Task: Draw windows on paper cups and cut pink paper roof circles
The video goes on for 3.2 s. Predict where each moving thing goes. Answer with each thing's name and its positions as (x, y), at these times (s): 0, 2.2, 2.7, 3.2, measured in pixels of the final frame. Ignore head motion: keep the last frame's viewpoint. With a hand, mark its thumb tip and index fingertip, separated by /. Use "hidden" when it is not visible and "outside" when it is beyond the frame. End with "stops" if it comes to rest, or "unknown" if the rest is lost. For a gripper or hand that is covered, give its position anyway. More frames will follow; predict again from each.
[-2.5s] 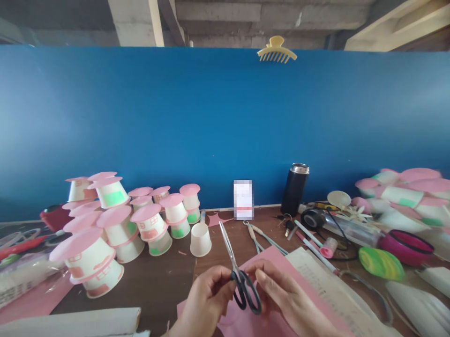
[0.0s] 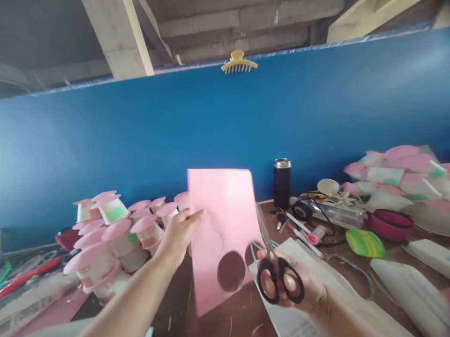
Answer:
black-handled scissors: (271, 257) hidden (240, 267) (243, 261)
pink paper sheet with traced circle: (222, 232) (162, 249) (178, 250) (181, 255)
left hand: (208, 212)/(207, 215) (192, 246)/(195, 248) (209, 254)/(209, 256) (219, 265)/(223, 258)

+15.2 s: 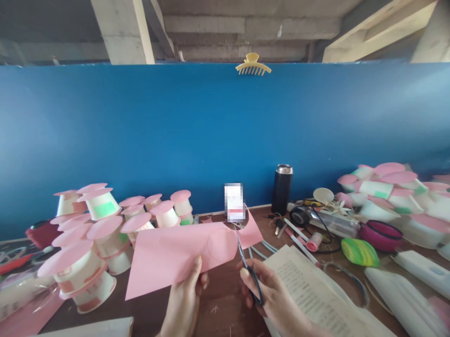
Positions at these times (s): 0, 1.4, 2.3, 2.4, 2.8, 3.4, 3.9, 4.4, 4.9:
black-handled scissors: (245, 264) (245, 265) (245, 267) (245, 267) (243, 269) (243, 269) (248, 263) (259, 252) (259, 254)
pink paper sheet with traced circle: (179, 253) (178, 252) (177, 250) (177, 250) (177, 246) (175, 248) (175, 246) (197, 250) (210, 259)
left hand: (201, 256)/(200, 265) (199, 255)/(199, 268) (193, 253)/(196, 268) (194, 253)/(196, 267) (193, 253)/(194, 264) (193, 250)/(194, 267) (191, 251)/(191, 260) (203, 264)/(197, 263) (218, 265)/(219, 257)
right hand: (240, 266)/(237, 272) (238, 269)/(237, 273) (237, 272)/(237, 274) (236, 273)/(237, 274) (236, 274)/(234, 274) (234, 275)/(234, 276) (243, 265)/(239, 272) (256, 257)/(249, 251) (246, 265)/(250, 258)

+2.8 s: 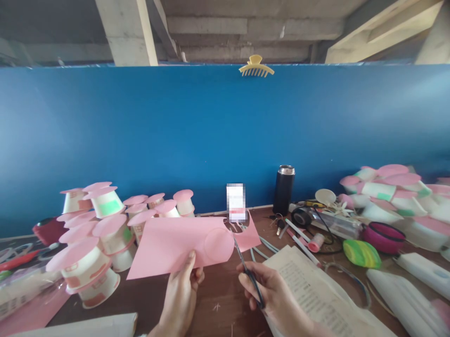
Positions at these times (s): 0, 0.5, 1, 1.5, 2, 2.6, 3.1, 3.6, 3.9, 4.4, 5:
black-handled scissors: (245, 268) (245, 268) (250, 262) (261, 251) (260, 254) (251, 263) (238, 288) (249, 266) (256, 255) (251, 263) (239, 279)
pink paper sheet with traced circle: (180, 244) (178, 246) (178, 244) (200, 248) (213, 258) (193, 241) (192, 236) (193, 237) (206, 248) (202, 249) (181, 248)
left hand: (195, 251)/(196, 262) (196, 248)/(197, 265) (193, 249)/(193, 258) (206, 262)/(199, 261) (220, 264)/(221, 256) (200, 251)/(200, 238) (196, 250)/(192, 237) (200, 253)/(194, 238) (217, 263)/(211, 249) (214, 259)/(221, 250) (202, 254)/(206, 255)
right hand: (238, 272)/(236, 273) (237, 273)/(235, 275) (245, 264)/(241, 271) (258, 256)/(250, 250) (248, 264)/(252, 257) (249, 260)/(239, 264) (234, 294)/(232, 304) (249, 260)/(237, 274) (254, 254)/(248, 267) (243, 265)/(242, 275) (233, 288)/(232, 291)

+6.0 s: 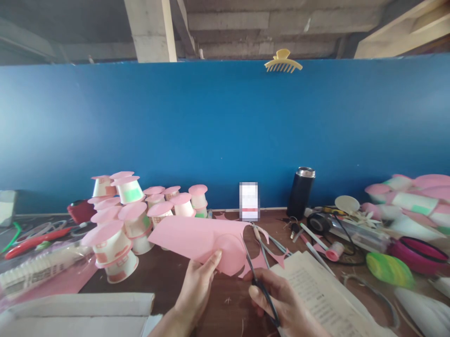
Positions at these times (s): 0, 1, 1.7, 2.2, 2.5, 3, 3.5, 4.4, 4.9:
left hand: (224, 251)/(226, 252) (221, 250)/(224, 254) (222, 249)/(225, 251) (220, 249)/(221, 250) (217, 246)/(222, 242) (223, 251)/(228, 250) (223, 249)/(224, 244) (220, 247)/(221, 237) (219, 246)/(219, 234)

